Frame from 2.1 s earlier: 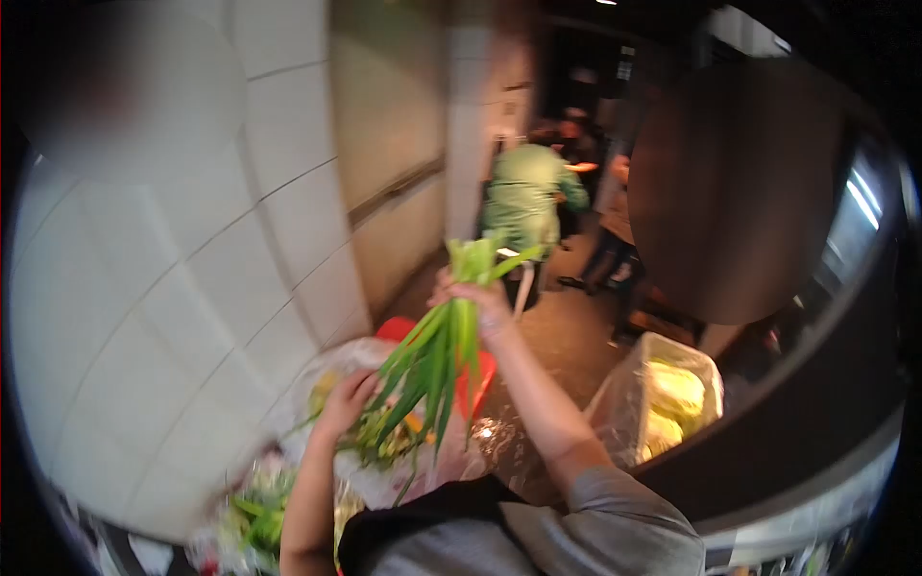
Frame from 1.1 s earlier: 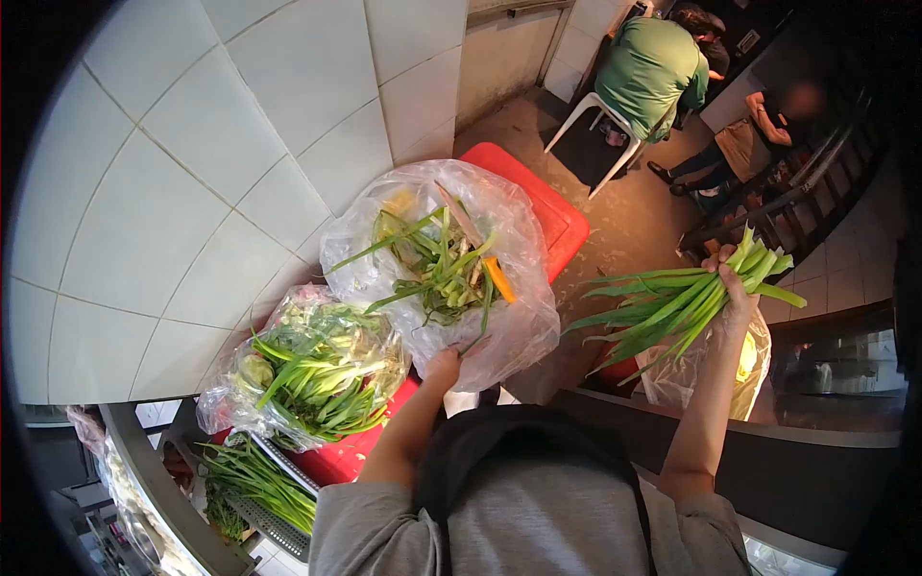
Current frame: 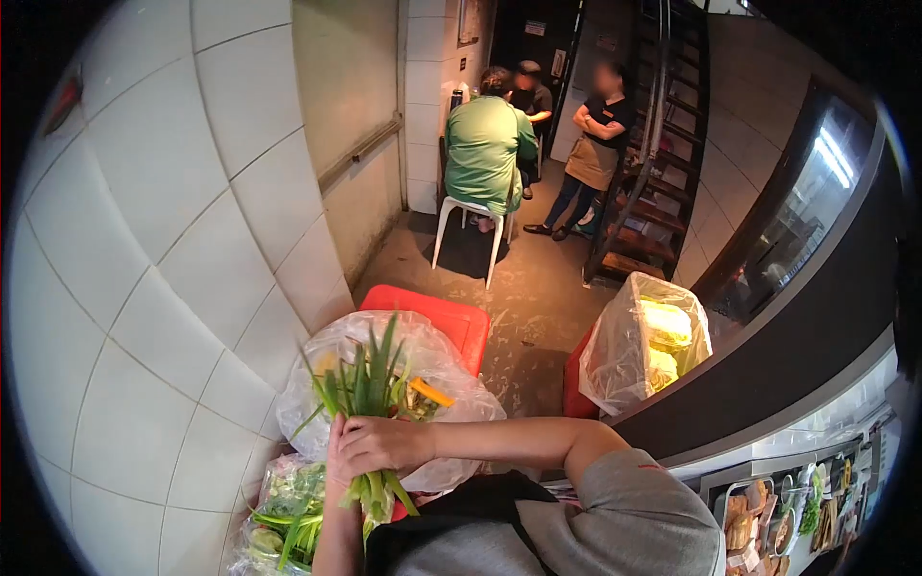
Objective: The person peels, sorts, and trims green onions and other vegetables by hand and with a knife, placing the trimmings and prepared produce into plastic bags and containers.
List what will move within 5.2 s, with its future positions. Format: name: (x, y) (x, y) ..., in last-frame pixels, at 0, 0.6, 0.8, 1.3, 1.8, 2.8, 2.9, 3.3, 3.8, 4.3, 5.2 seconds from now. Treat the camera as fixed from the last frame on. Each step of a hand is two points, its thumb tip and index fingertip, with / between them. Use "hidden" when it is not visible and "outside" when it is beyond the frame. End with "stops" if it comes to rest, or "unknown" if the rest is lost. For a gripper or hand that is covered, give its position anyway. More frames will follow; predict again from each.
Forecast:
large bunch of green onions: (367, 420) (268, 491) outside outside outside outside outside outside outside hidden hidden
small bunch of green onions: hidden hidden hidden hidden hidden (327, 527) (327, 527) (340, 542) (305, 521) (311, 425) (344, 413)
knife with orange handle: (412, 383) (412, 383) (412, 383) (412, 383) (412, 383) (412, 383) (412, 383) (403, 375) (422, 387) (440, 396) (383, 413)
left hand: (343, 397)/(391, 398) (281, 508)/(278, 496) outside/(289, 575) outside outside (336, 538)/(328, 523) (341, 536)/(332, 523) (338, 545)/(336, 543) (311, 525)/(303, 527) (318, 434)/(305, 422) (356, 408)/(349, 407)
right hand: (377, 484)/(352, 476) (336, 488)/(301, 491) (373, 467)/(344, 466) (388, 496)/(364, 495) (385, 541)/(365, 537) (408, 445)/(400, 437) (427, 427)/(419, 416) (424, 398)/(422, 380) (445, 409)/(446, 406) (454, 418)/(461, 413) (391, 430)/(401, 422)

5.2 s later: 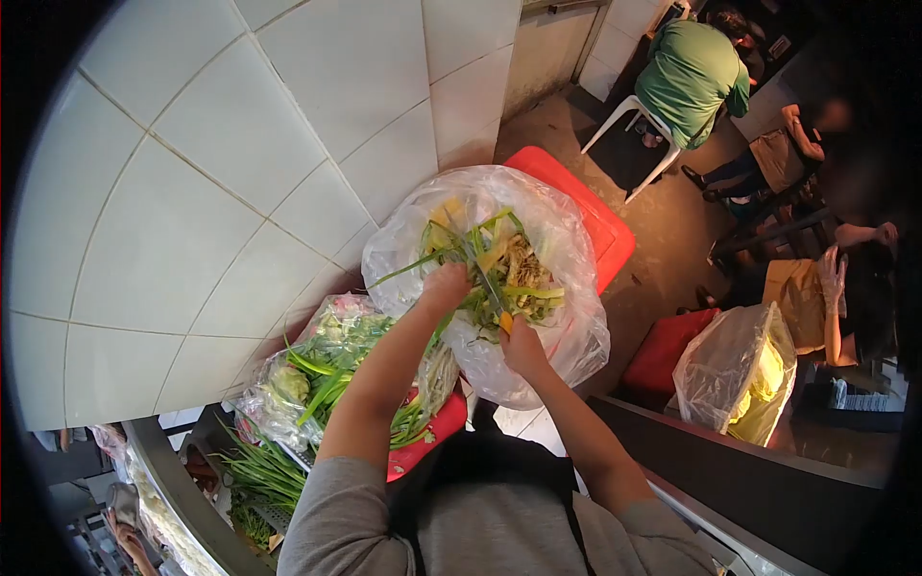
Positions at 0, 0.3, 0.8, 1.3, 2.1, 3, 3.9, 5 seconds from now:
small bunch of green onions: (449, 281) (451, 308) (503, 256) (533, 239) (575, 199) (629, 189) (654, 205) (443, 333)
knife with orange handle: (498, 305) (509, 279) (500, 272) stops
left hand: (469, 285)/(460, 278) (482, 260)/(470, 260) (502, 158)/(495, 156) (480, 136)/(477, 151) (470, 241)/(479, 252) (501, 255)/(486, 222) (515, 225)/(522, 242) (444, 319)/(455, 292)
right hand: (500, 330)/(515, 326) (504, 295)/(521, 287) (498, 221)/(487, 208) (539, 187)/(527, 177) (612, 149)/(608, 135) (709, 157)/(705, 148) (712, 183)/(714, 171) (475, 370)/(443, 368)

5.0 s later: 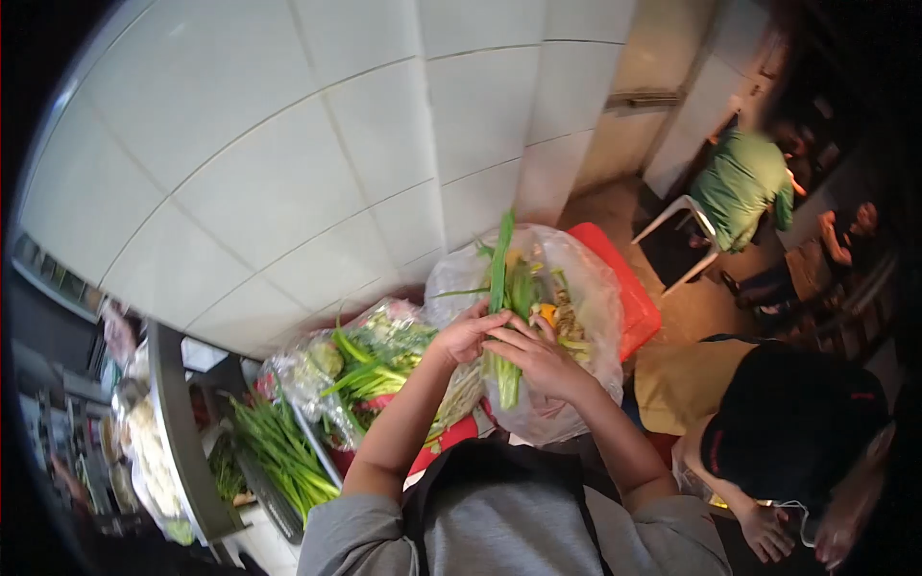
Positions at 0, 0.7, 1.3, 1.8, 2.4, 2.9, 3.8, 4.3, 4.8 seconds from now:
small bunch of green onions: (503, 317) (287, 418) (282, 459) (278, 454) hidden hidden hidden hidden hidden
thin bunch of green onions: hidden hidden hidden hidden hidden (420, 411) (395, 379) (497, 291) (506, 327)
knife with orange handle: (545, 308) (545, 308) (545, 308) (545, 308) (545, 308) (545, 308) (548, 307) (576, 319) (558, 369)
left hand: (504, 311)/(514, 299) (310, 413)/(297, 392) (314, 491)/(278, 489) (370, 426)/(361, 397) (410, 433)/(407, 413) (438, 414)/(438, 396) (407, 389)/(405, 386) (497, 306)/(505, 299) (513, 334)/(504, 327)
right hand: (517, 357)/(492, 348) (373, 451)/(372, 425) (438, 458)/(453, 407) (537, 420)/(534, 410) (461, 401)/(449, 395) (460, 408)/(452, 402) (546, 335)/(559, 324) (576, 342)/(577, 347) (564, 389)/(567, 398)

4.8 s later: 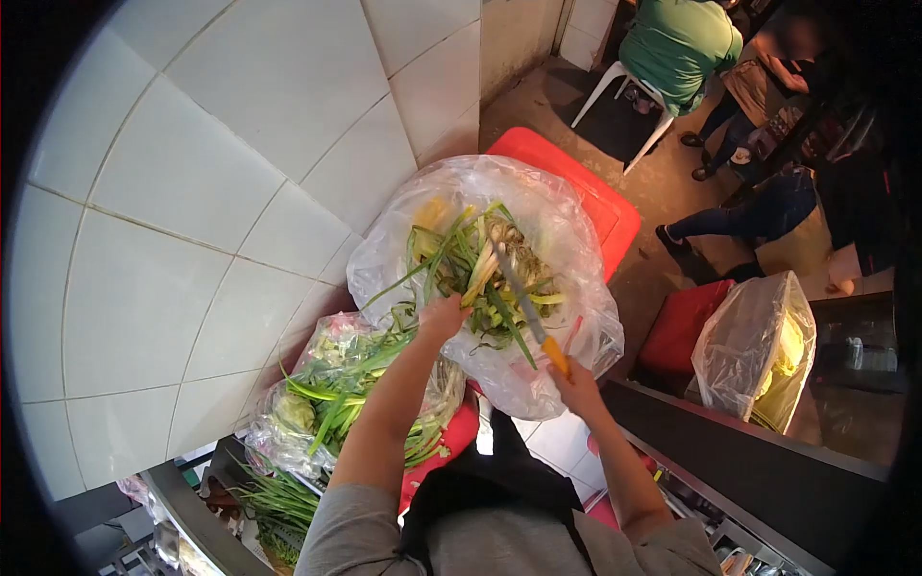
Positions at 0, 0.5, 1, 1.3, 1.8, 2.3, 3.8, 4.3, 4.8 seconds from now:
thin bunch of green onions: (458, 304) (462, 297) (447, 306) (485, 275) (539, 263) (579, 250) hidden hidden hidden
knife with orange handle: (537, 330) (492, 318) (509, 308) (525, 263) (537, 280) stops
left hand: (470, 311)/(455, 303) (469, 308)/(459, 307) (477, 284)/(470, 291) (492, 236)/(512, 233) (541, 213)/(543, 204) (518, 206)/(489, 171) (480, 249)/(470, 236) unknown
right hand: (551, 367)/(559, 370) (506, 351)/(519, 353) (519, 334)/(535, 336) (523, 277)/(533, 255) (555, 256)/(530, 238) (593, 232)/(579, 214) (573, 328)/(571, 324) unknown

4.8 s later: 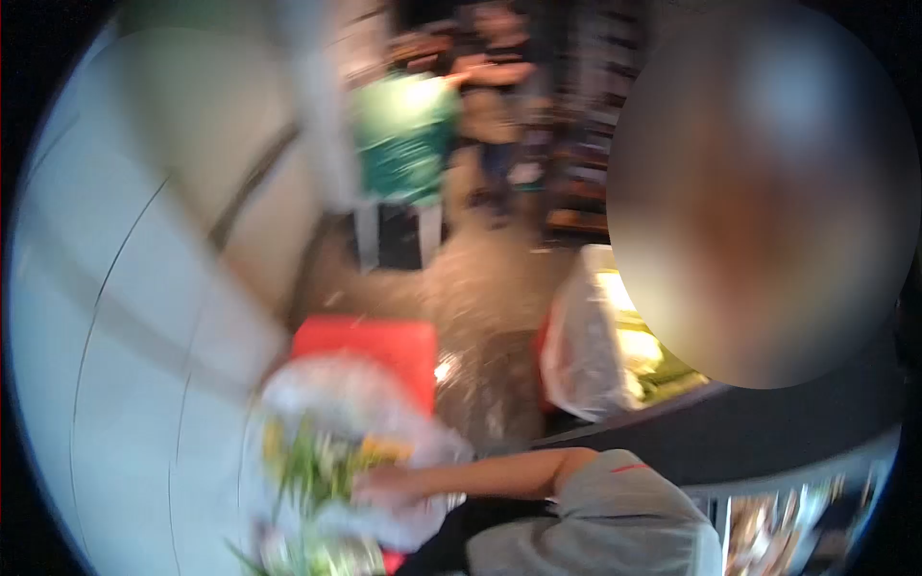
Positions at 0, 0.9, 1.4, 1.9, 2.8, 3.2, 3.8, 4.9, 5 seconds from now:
translucent plastic bag of trimmings: (346, 454) (346, 454) (346, 470) (339, 480) (271, 473) (250, 458) (329, 447) (339, 506) (339, 506)
red cooler lid: (363, 377) (363, 377) (363, 377) (362, 391) (354, 385) (348, 384) (374, 401) (369, 445) (369, 445)

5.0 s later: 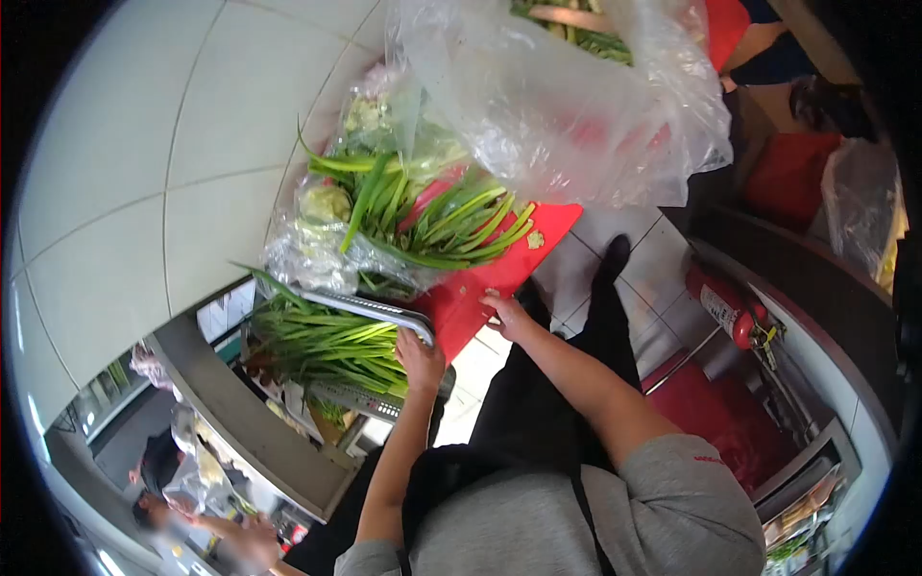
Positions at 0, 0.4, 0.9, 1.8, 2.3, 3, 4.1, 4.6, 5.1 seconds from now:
red cooler lid: (439, 274) (439, 274) (439, 274) (459, 273) (481, 304) (475, 315) (496, 333) stops
gray plastic basket: (339, 350) (348, 350) (342, 353) (366, 363) (383, 378) (368, 386) (376, 360) (397, 403) (397, 403)
left hand: (433, 347)/(404, 323) (426, 341)/(406, 314) (416, 355)/(401, 326) (409, 371)/(402, 343) (403, 386)/(411, 367) (369, 406)/(374, 390) (476, 360)/(457, 336) unknown
right hand: (478, 302)/(482, 295) (474, 297)/(486, 290) (483, 299)/(487, 308) (515, 306)/(502, 296) (514, 337)/(516, 322) (456, 383)/(502, 350) (752, 492)/(767, 474) unknown

